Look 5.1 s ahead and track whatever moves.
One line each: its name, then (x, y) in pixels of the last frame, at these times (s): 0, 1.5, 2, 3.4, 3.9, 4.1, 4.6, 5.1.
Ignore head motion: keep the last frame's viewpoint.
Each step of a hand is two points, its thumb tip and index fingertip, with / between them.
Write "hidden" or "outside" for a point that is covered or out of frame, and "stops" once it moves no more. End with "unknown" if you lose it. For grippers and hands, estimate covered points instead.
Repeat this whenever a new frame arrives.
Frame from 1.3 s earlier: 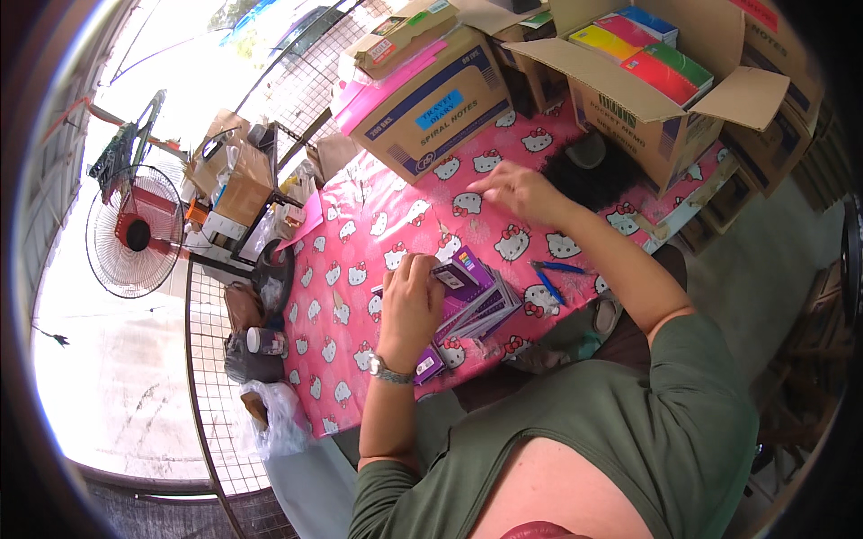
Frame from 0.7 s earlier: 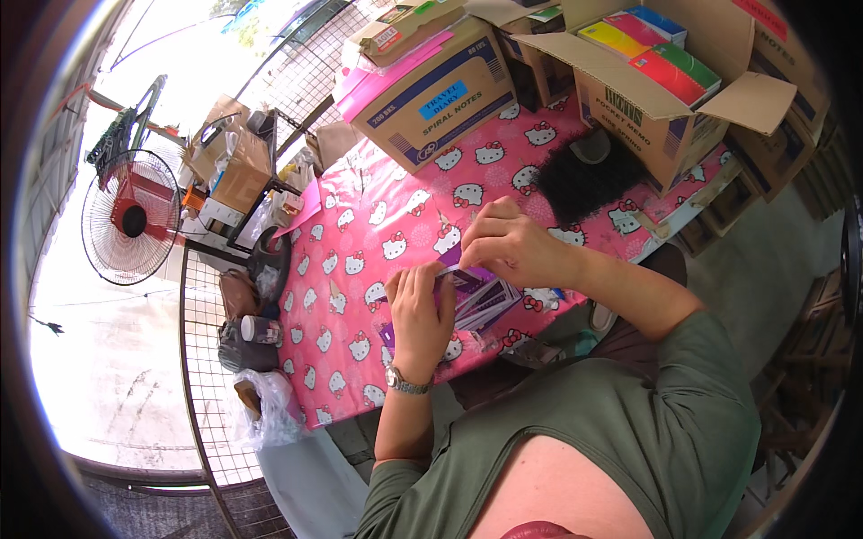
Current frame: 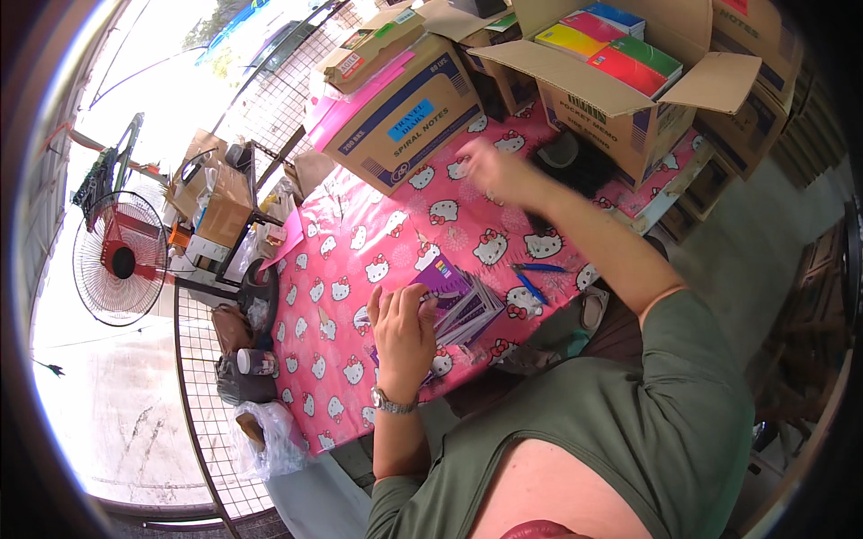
blue-handled pliers: (530, 276) (530, 276) (530, 276) (399, 318) (498, 247) (520, 285) (527, 284) (527, 284)
dark green rounded pad: (558, 150) (407, 249) (407, 260) (562, 153) stops
purple notebook: (431, 306) (424, 284) (424, 285) (406, 262) (348, 350) (387, 360) (375, 351) (375, 351)
black spiral coil: hidden (454, 255) (421, 273) (407, 251) (344, 336) hidden hidden hidden
left hand: (432, 302)/(423, 289) (408, 290)/(393, 286) (407, 284)/(392, 278) (395, 297)/(387, 284) (324, 344)/(323, 343) (369, 377)/(367, 380) (438, 318)/(431, 306) (420, 284)/(420, 267)
right hand: (470, 188)/(472, 169) (410, 258)/(396, 265) (399, 265)/(393, 265) (448, 332)/(425, 287) (507, 263)/(505, 239) (525, 281)/(525, 264) (527, 205)/(528, 204) (457, 244)/(441, 232)

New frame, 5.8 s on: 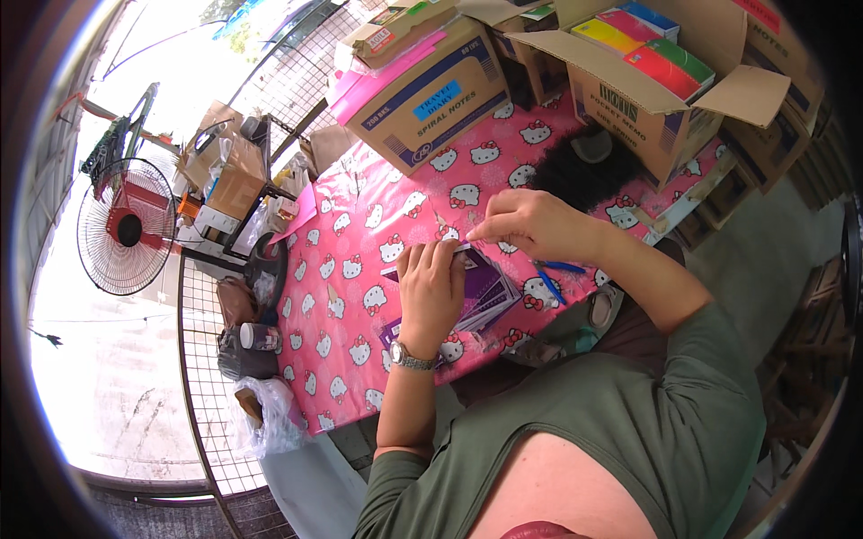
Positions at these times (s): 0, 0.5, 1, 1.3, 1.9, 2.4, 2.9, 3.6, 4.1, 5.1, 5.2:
dark green rounded pad: (592, 144) (592, 144) (592, 144) (592, 144) (583, 145) (464, 242) (446, 223) (453, 226) (454, 236) hidden hidden
purple notebook: (442, 261) (442, 261) (442, 261) (446, 259) (450, 265) (454, 267) (449, 258) (458, 262) (460, 259) (459, 252) (446, 250)
black spiral coil: (496, 243) (501, 248) (500, 244) (494, 240) (501, 271) (490, 262) (474, 242) (455, 248) (455, 249) (450, 238) (433, 243)
left hand: (456, 257)/(454, 245) (458, 258)/(456, 243) (460, 254)/(457, 240) (464, 256)/(458, 237) (455, 268)/(442, 256) (458, 265)/(438, 252) (432, 264)/(418, 255) (439, 263)/(424, 259) (440, 261)/(429, 256) (431, 260)/(414, 261) (425, 263)/(413, 272)
right hand: (494, 238)/(475, 237) (492, 244)/(479, 247) (490, 246)/(477, 239) (486, 246)/(471, 226) (563, 153)/(576, 130) (476, 249)/(453, 242) (447, 232)/(422, 234) (437, 226)/(429, 238) (434, 231)/(429, 241) (482, 149)/(497, 141) (556, 138)/(567, 116)

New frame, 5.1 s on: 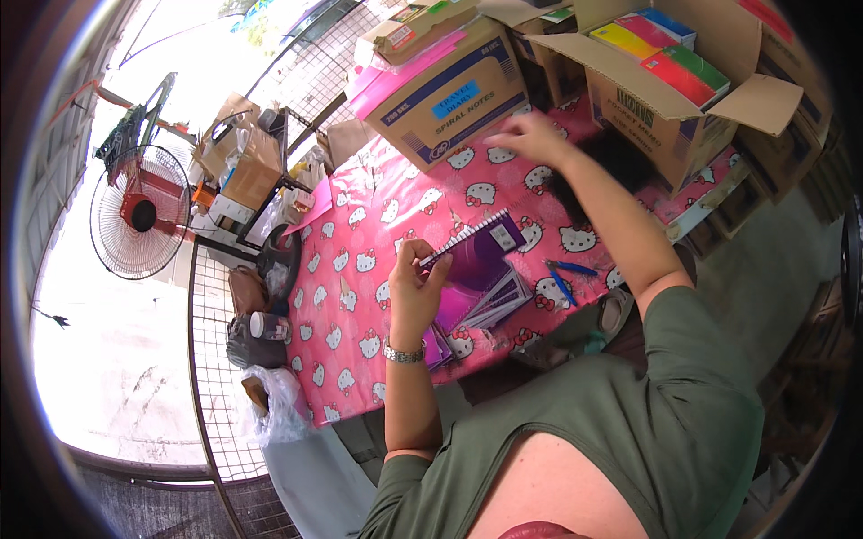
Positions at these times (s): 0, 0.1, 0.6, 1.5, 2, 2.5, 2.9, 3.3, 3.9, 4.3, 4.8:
blue-handled pliers: (562, 274) (562, 274) (554, 277) (442, 289) (443, 295) (451, 310) (549, 265) (559, 276) stops
purple notebook: (475, 249) (460, 247) (453, 247) (449, 244) (455, 242) (417, 249) (419, 324) stops
purple notebook: (464, 292) (464, 292) (464, 292) (464, 292) (464, 292) (464, 292) (464, 292) (464, 292) (470, 272) (465, 271) (475, 274)
black spiral coil: (465, 236) (448, 240) (440, 234) (437, 234) (442, 234) (419, 243) hidden hidden hidden hidden hidden
black spiral coil: hidden hidden hidden hidden hidden hidden hidden hidden (535, 186) (497, 245) (494, 261)
left hand: (446, 256)/(429, 257) (440, 259)/(428, 267) (423, 259)/(424, 262) (415, 262)/(421, 273) (424, 275)/(422, 267) (404, 289)/(395, 277) (381, 310)/(382, 310) (412, 329)/(402, 309) (464, 298)/(470, 276) (460, 276)/(454, 261) (473, 279)/(465, 260)
right hand: (499, 150)/(514, 142) (572, 141)/(583, 119) (554, 296)/(558, 265) (467, 312)/(449, 267) (465, 315)/(443, 275) (456, 316)/(433, 303) (550, 276)/(548, 254) (559, 205)/(563, 197) (533, 194)/(523, 187) (492, 251)/(481, 244) (495, 273)/(486, 251)

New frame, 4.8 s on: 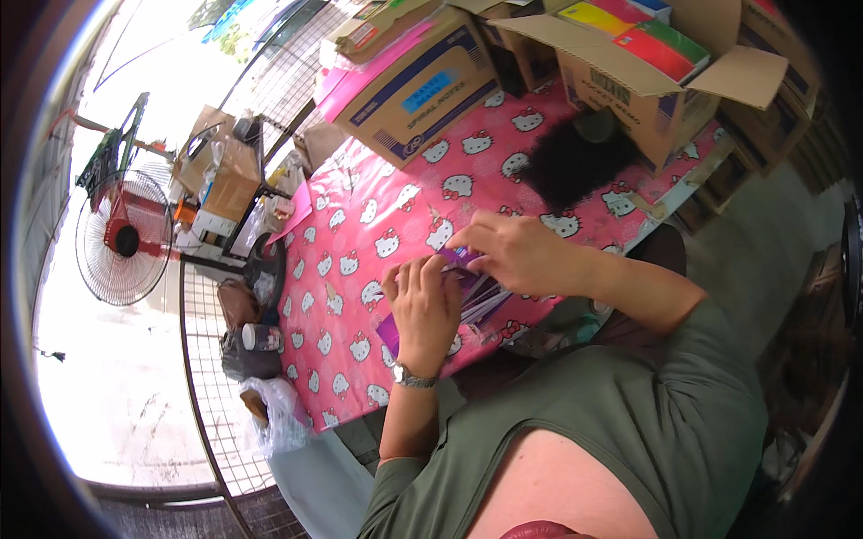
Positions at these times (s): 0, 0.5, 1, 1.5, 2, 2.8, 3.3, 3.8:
blue-handled pliers: (539, 268) (539, 268) (539, 268) (539, 268) (539, 268) (539, 268) (538, 263) (430, 297)
dark green rounded pad: (595, 125) (589, 124) (459, 246) (443, 230) (440, 234) (554, 150) (589, 126) (589, 126)
purple notebook: (449, 274) (441, 290) (443, 273) (438, 269) (443, 262) (436, 246) (442, 238) (445, 243)
black spiral coil: (469, 257) (477, 258) (485, 259) (466, 250) (444, 252) (423, 239) (430, 224) (434, 235)
left hand: (450, 276)/(440, 258) (445, 285)/(436, 273) (451, 272)/(428, 260) (423, 271)/(408, 262) (430, 266)/(416, 259) (413, 257)/(404, 256) (406, 262)/(404, 257) (414, 274)/(410, 266)
right hand: (472, 270)/(460, 248) (572, 124)/(585, 112) (472, 251)/(437, 245) (458, 230)/(419, 236) (446, 237)/(423, 241) (542, 147)/(543, 124) (540, 274)/(542, 245) (464, 313)/(445, 266)

